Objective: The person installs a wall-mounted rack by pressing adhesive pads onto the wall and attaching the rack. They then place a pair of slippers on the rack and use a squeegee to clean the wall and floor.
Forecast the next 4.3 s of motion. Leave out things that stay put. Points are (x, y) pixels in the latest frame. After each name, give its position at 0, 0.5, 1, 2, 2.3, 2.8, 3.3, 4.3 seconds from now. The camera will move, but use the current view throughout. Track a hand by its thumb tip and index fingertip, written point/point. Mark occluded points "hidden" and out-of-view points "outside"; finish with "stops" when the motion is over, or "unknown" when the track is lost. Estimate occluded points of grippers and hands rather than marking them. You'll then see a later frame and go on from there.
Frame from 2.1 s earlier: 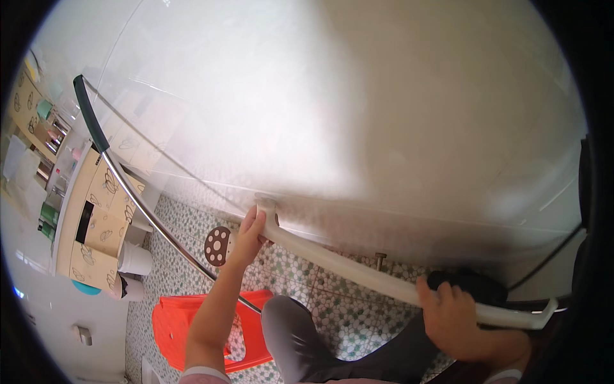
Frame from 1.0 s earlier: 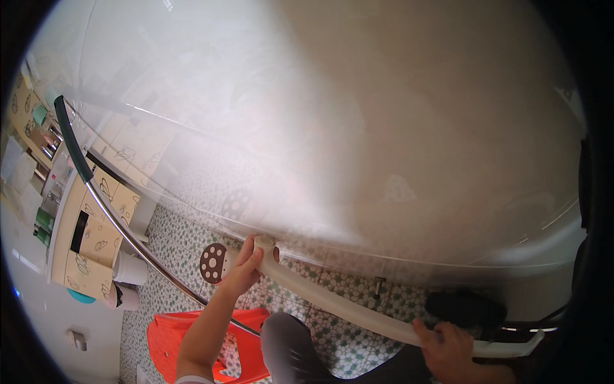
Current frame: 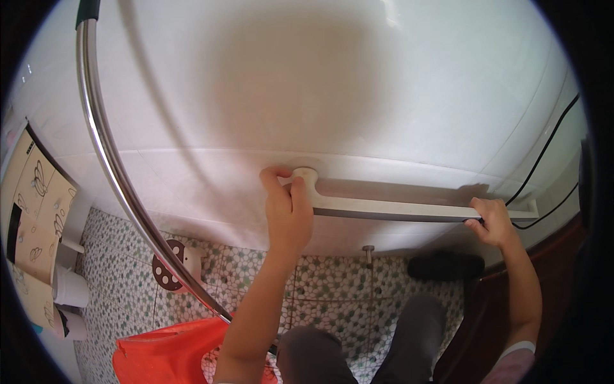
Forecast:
long white rack bar with grey stripe: (413, 211) (416, 211) (427, 208) (422, 203) (335, 201) (338, 202) (331, 204) (340, 197)
left hand: (296, 178)/(288, 175) (295, 181)/(290, 182) (271, 183)/(297, 186) (285, 174)/(289, 176) (281, 180)/(271, 180) (285, 185)/(279, 186) (276, 175)/(273, 171) (285, 181)/(281, 177)
right hand: (466, 222)/(478, 214) (471, 222)/(484, 215) (467, 222)/(479, 213) (442, 228)/(440, 200) (343, 219)/(342, 193) (346, 226)/(357, 203) (334, 221)/(351, 204) (344, 218)/(357, 196)

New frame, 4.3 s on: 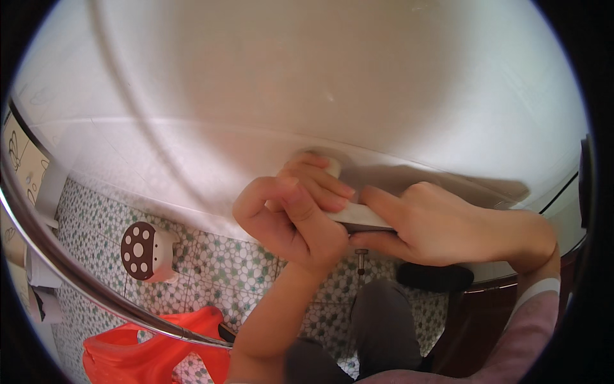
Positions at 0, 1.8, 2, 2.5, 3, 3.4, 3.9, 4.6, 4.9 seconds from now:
long white rack bar with grey stripe: (370, 218) (499, 230) (492, 228) (445, 241) (444, 248) (438, 234) (450, 249) (450, 237) (469, 241)
left hand: (290, 187)/(284, 180) (227, 159)/(211, 161) (210, 166)/(188, 156) (298, 180)/(301, 202) (293, 214)/(293, 225) (301, 169)/(300, 185) (289, 178)/(293, 190) (294, 178)/(297, 192) (291, 180)/(299, 192)
right hand: (367, 245)/(383, 212) (533, 222)/(528, 223) (534, 218)/(526, 223) (535, 223)/(524, 228) (534, 221)/(525, 228) (534, 221)/(523, 225) (531, 227)/(525, 228) (529, 224)/(526, 222) (538, 241)/(533, 236)

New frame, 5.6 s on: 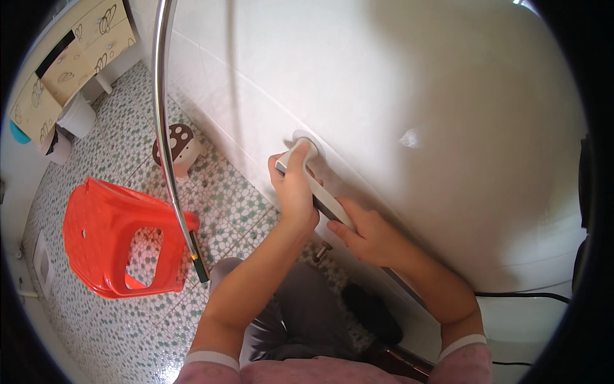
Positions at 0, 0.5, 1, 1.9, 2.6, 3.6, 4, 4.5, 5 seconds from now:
long white rack bar with grey stripe: (338, 213) (387, 261) (332, 206) (324, 196) (317, 196) (367, 255) (377, 254) stops
left hand: (303, 147)/(294, 157) (305, 149)/(298, 160) (305, 147)/(299, 158) (287, 146)/(269, 116) (293, 147)/(286, 131) (287, 144)/(288, 138) (307, 144)/(289, 147) (304, 143)/(291, 145) (304, 151)/(290, 162)
right hand: (332, 227)/(334, 207) (330, 225)/(326, 214) (325, 214)/(328, 212) (321, 212)/(323, 191) (315, 214)/(326, 201) (306, 191)/(304, 203) (315, 185)/(312, 202) (401, 289)/(393, 273) (414, 294)/(413, 286)

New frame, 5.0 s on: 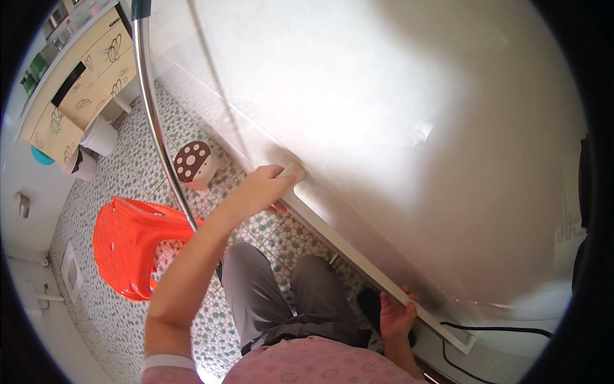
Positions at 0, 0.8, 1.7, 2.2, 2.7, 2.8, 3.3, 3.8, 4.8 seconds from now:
long white rack bar with grey stripe: (370, 270) (375, 279) (339, 278) (362, 269) (354, 260) (349, 259) (348, 254) (344, 253) (341, 250)
left hand: (295, 173)/(287, 181) (287, 170)/(291, 175) (270, 169)/(275, 175) (278, 173)/(279, 163) (282, 186)/(282, 181) (281, 187)/(280, 182) (281, 186)/(283, 183) (280, 188)/(283, 187) (281, 188)/(284, 190)
right hand: (411, 305)/(411, 297) (405, 303)/(405, 291) (373, 333)/(380, 316) (410, 308)/(406, 291) (409, 310)/(396, 289) (389, 315)/(375, 300) (372, 291)/(382, 281) (378, 293)/(380, 278) (371, 292)/(379, 282)

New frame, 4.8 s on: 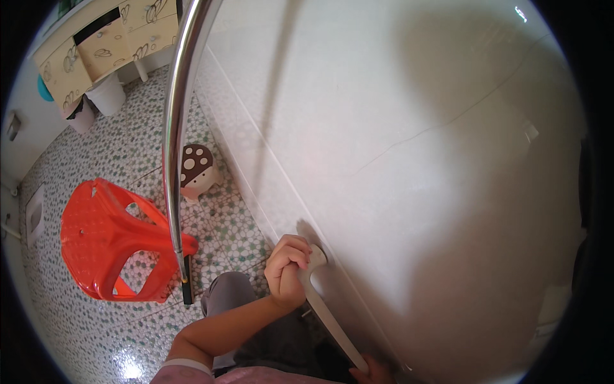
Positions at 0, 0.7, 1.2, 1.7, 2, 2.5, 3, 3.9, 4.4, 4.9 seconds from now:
long white rack bar with grey stripe: (338, 332) (339, 333) (323, 339) (322, 341) (324, 340) (337, 341) (345, 339) (317, 258) (310, 268) (306, 272)
left hand: (298, 261)/(302, 267) (298, 262)/(303, 271) (287, 250)/(298, 244) (285, 250)/(292, 247) (287, 250)/(293, 239) (300, 255)/(302, 245) (300, 254)/(305, 254) (310, 248)/(304, 241) (320, 248)/(315, 251) (315, 251)/(301, 245)
right hand: (350, 369)/(357, 357) (351, 366)/(354, 356) (334, 373)/(345, 356) (324, 373)/(341, 359) (331, 371)/(342, 355) (338, 371)/(345, 354) (346, 365)/(356, 350) (307, 288)/(320, 280) (313, 292)/(322, 279) (318, 288)/(321, 278)

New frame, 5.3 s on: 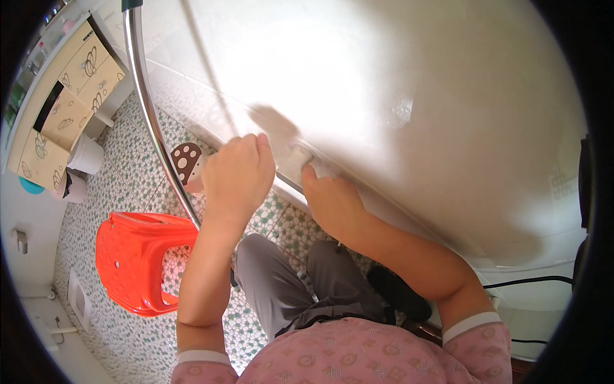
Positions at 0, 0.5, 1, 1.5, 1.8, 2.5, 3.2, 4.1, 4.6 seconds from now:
left hand: (256, 126)/(245, 143) (294, 160)/(276, 186) (263, 121)/(263, 139) (282, 165)/(293, 159) (281, 166)/(292, 158) (285, 146)/(277, 144) (263, 114)/(252, 154) (292, 160)/(290, 158) (289, 158)/(287, 154)
right hand: (319, 194)/(318, 182) (318, 198)/(316, 191) (317, 198)/(314, 182) (307, 199)/(309, 193) (307, 197)/(309, 193) (299, 192)/(315, 186) (293, 196)/(312, 190) (305, 197)/(313, 189) (299, 190)/(309, 180)

